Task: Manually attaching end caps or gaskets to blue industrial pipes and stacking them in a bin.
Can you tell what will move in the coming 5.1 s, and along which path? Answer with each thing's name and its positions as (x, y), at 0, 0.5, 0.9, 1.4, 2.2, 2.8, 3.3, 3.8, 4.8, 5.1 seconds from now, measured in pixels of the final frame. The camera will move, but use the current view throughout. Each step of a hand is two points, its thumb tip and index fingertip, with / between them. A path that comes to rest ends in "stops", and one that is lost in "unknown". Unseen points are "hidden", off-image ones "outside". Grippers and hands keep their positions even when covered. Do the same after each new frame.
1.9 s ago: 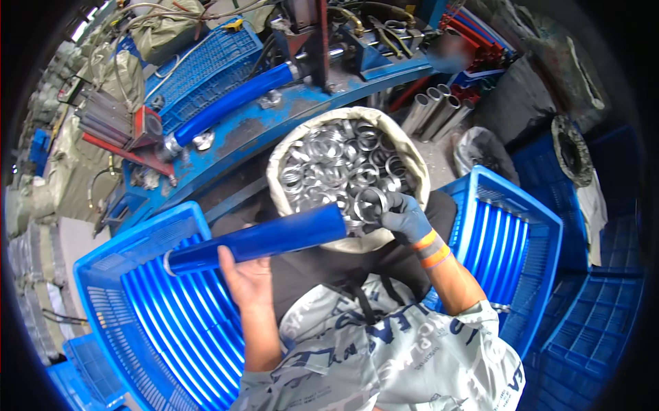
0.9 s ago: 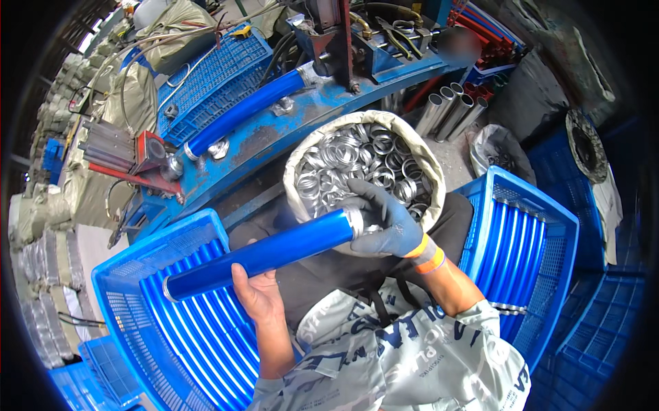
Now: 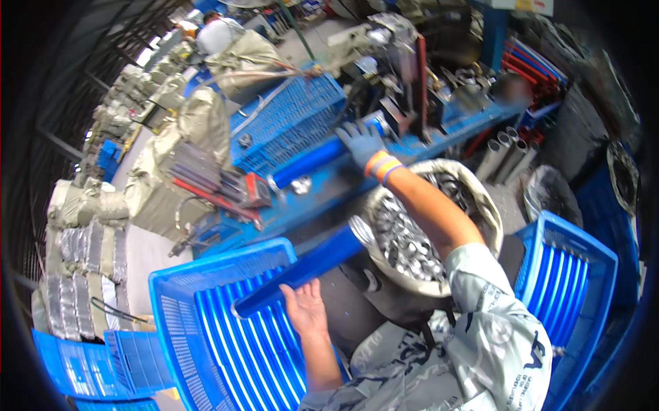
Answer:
blue metal pipe: (325, 153) (472, 90) (577, 198) (607, 300) (596, 313) hidden hidden hidden hidden hidden
blue metal pipe: (304, 271) (331, 178) (316, 157) (314, 152) (324, 155) stops
blue metal pipe: hidden hidden hidden hidden hidden (292, 330) (280, 318) (311, 270) (363, 296) (323, 258)
silver metal end ring: (361, 231) (401, 149) (373, 127) hidden hidden (378, 127) stops
silver metal end ring: hidden hidden hidden hidden hidden hidden hidden (423, 263) (430, 267) (312, 217)
silver metal end ring: hidden hidden hidden hidden hidden hidden hidden (446, 281) (453, 286) (449, 248)
left hand: (279, 289)/(290, 271) (318, 184)/(321, 179) (312, 151)/(321, 157) (313, 157)/(319, 165) (368, 232)/(358, 222) (314, 364)/(302, 370) (286, 340)/(292, 347) (299, 295)/(289, 273) (354, 307)/(359, 278) (343, 288)/(327, 270)
right hand: (349, 147)/(340, 132) (465, 172)/(468, 132) (561, 258)/(576, 238) (590, 323)/(606, 316) (573, 257)/(580, 254) (463, 245)/(461, 225) (482, 246)/(478, 234) (442, 268)/(420, 248) (435, 280)/(426, 246) (446, 246)/(439, 242)

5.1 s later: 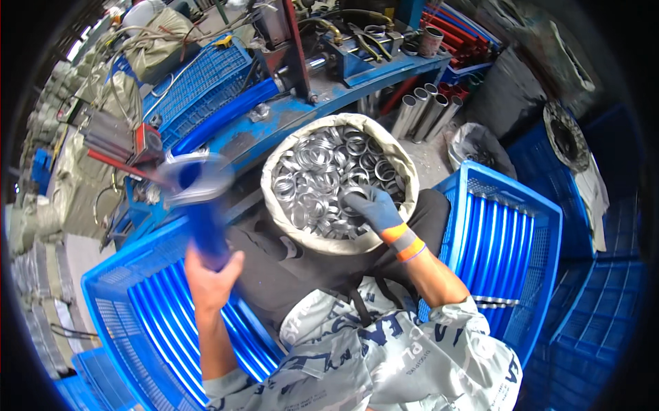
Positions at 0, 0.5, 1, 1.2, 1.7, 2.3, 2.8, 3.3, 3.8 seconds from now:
blue metal pipe: (223, 115) (223, 115) (223, 115) (223, 115) (218, 118) (509, 136) (550, 260) (533, 296) (502, 343)
blue metal pipe: (206, 221) (215, 237) (223, 250) (213, 249) (210, 247) (217, 123) (217, 121) (216, 117) (225, 113)
silver metal end ring: (279, 83) (279, 83) (279, 83) (279, 83) (279, 80) (457, 238) (491, 315) (489, 358) (486, 383)
silver metal end ring: (196, 180) (167, 242) (152, 293) (160, 299) (152, 293) (158, 166) hidden hidden hidden
silver metal end ring: (355, 199) (334, 211) (290, 207) (268, 204) (272, 201) (273, 86) hidden hidden hidden
right hand: (350, 197)/(344, 195) (340, 227)/(332, 196) (300, 222)/(289, 194) (255, 138)/(253, 119) (246, 106)/(235, 91) (489, 204)/(493, 170) (522, 284)/(546, 270) (513, 321)/(533, 318) (490, 362)/(508, 358)

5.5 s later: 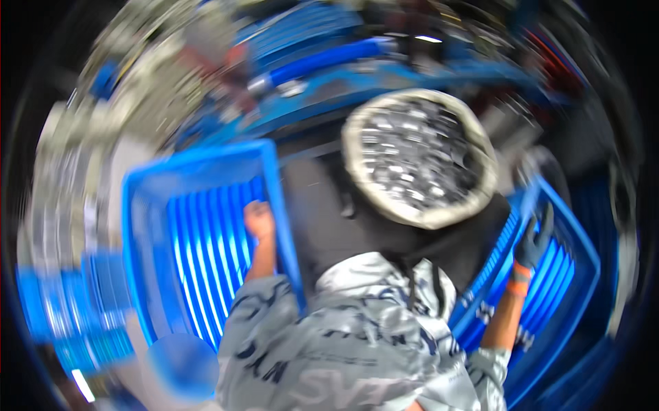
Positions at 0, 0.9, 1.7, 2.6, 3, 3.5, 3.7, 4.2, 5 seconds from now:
blue metal pipe: hidden hidden (241, 225) (346, 188) (342, 199) (349, 191) (268, 169) (332, 187) (279, 179)
silver metal end ring: hidden hidden hidden (414, 177) (420, 182) (417, 174) (184, 119) (227, 198) (217, 222)
silver metal end ring: hidden hidden hidden (430, 197) (443, 201) (444, 195) (434, 174) (428, 171) (333, 131)
left hand: (262, 206)/(256, 201) (205, 251)/(191, 255) (246, 257)/(243, 245) (312, 215)/(317, 185) (310, 219)/(319, 188) (321, 211)/(320, 180) (297, 193)/(289, 171) (303, 191)/(312, 176) (252, 196)/(266, 182)
right hand: (532, 220)/(547, 206) (425, 175)/(428, 165) (425, 180)/(428, 174) (420, 191)/(414, 172) (425, 200)/(425, 156) (424, 186)/(419, 163) (429, 176)/(425, 182) (426, 193)/(424, 169) (337, 74)/(339, 52)

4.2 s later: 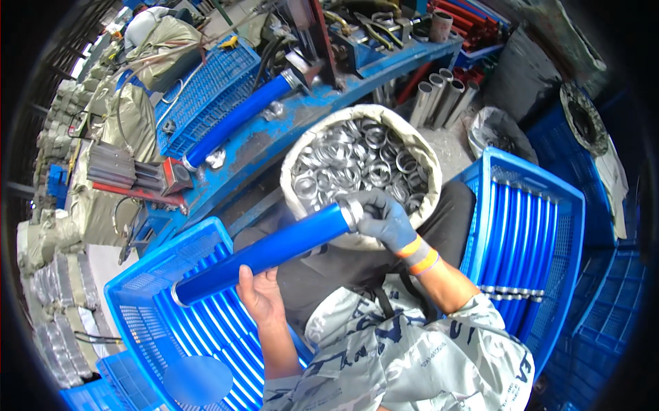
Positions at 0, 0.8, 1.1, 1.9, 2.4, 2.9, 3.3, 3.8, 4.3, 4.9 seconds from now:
blue metal pipe: (239, 116) (239, 116) (233, 119) (508, 98) (595, 243) (520, 343) (531, 337) hidden hidden hidden
blue metal pipe: (266, 255) (215, 260) (220, 256) (227, 124) (213, 128) (236, 120) stops
silver metal end ring: (188, 163) (188, 163) (187, 159) outside (643, 192) (537, 305) (543, 299) hidden hidden hidden
silver metal end ring: (292, 79) (292, 79) (298, 79) (448, 209) (535, 287) hidden hidden hidden hidden hidden
silver metal end ring: (178, 295) (179, 315) (179, 309) (176, 176) hidden hidden hidden hidden (187, 165) (187, 165)
silver metal end ring: (351, 213) (244, 204) (257, 202) (282, 82) hidden hidden hidden hidden (288, 81) (288, 81)
left hand: (240, 270)/(244, 249) (199, 285)/(206, 264) (214, 271)/(218, 260) (226, 117)/(236, 125) (218, 120)/(231, 122) (367, 193)/(366, 188) (442, 347)/(457, 348) (435, 343)/(456, 340) (234, 297)/(228, 296) (250, 292)/(244, 304)
right hand: (358, 228)/(349, 202) (235, 129)/(230, 104) (259, 97)/(251, 83) (461, 181)/(473, 150) (558, 277)/(582, 271) (502, 364)/(519, 362) (504, 347)/(515, 347) (458, 271)/(467, 254) (360, 214)/(363, 185) (372, 225)/(375, 216)

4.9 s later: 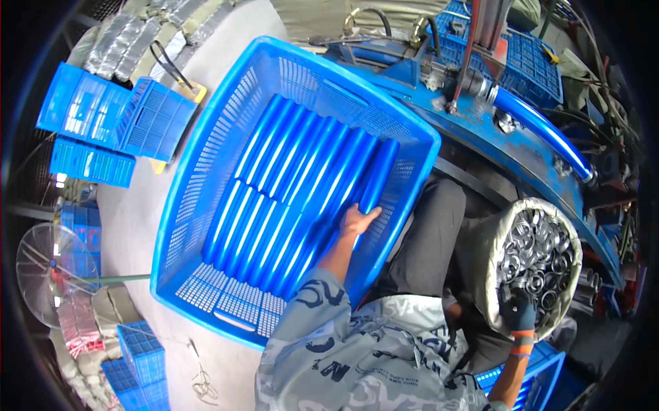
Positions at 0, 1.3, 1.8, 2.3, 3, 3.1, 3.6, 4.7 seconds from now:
blue metal pipe: (546, 130) (546, 130) (546, 130) (546, 130) (546, 130) (546, 130) (553, 127) outside
blue metal pipe: (377, 179) (505, 279) (484, 249) (514, 272) (495, 239) (490, 231) (468, 202) (552, 147)
silver metal end ring: (492, 94) (492, 94) (492, 94) (492, 94) (492, 94) (492, 94) (492, 80) hidden
silver metal end ring: hidden (555, 314) (425, 152) (468, 207) (430, 199) (414, 194) (378, 164) hidden
silver metal end ring: hidden hidden hidden (549, 326) (562, 292) (561, 280) (549, 246) hidden
left hand: (382, 209)/(357, 203) (474, 276)/(499, 256) (490, 263)/(489, 234) (497, 249)/(501, 239) (467, 217)/(475, 214) (456, 209)/(467, 207) (440, 191)/(446, 190) (539, 131)/(536, 125)
right hand: (506, 305)/(512, 302) (537, 314)/(553, 289) (540, 273)/(549, 268) (531, 331)/(558, 300) (564, 261)/(566, 239) (577, 217)/(576, 199) (580, 163)/(588, 140) outside

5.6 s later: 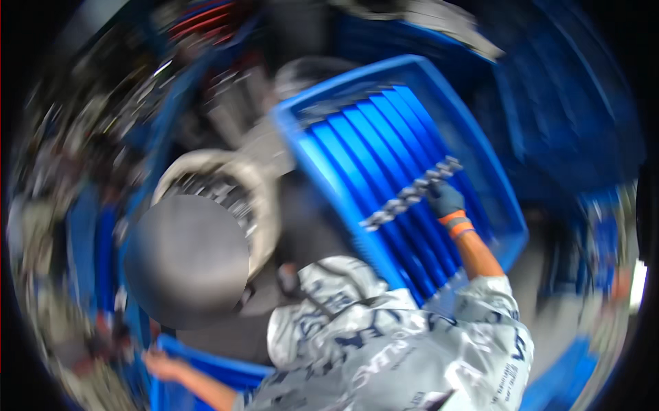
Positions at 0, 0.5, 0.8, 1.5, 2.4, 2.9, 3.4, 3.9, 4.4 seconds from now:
blue metal pipe: hidden hidden (233, 386) (193, 401) (198, 318) (207, 320) (164, 353) (199, 323) (182, 333)
silver metal end ring: hidden hidden hidden hidden (222, 245) (222, 251) (103, 386) (179, 391) (170, 402)
silver metal end ring: hidden hidden hidden hidden hidden hidden hidden (213, 252) (182, 268)
left hand: (148, 349)/(150, 342) (274, 374)/(277, 383) (264, 389)/(262, 401) (207, 393)/(211, 401) (206, 333)/(187, 315) (214, 333)/(196, 314) (166, 352)/(160, 334) (188, 345)/(188, 329) (176, 354)/(173, 336)
right hand: (434, 197)/(437, 189) (236, 234)/(214, 210) (244, 231)/(231, 217) (243, 208)/(240, 204) (236, 268)/(203, 226) (233, 266)/(209, 237) (245, 252)/(243, 244) (224, 259)/(208, 245) (196, 274)/(172, 256)

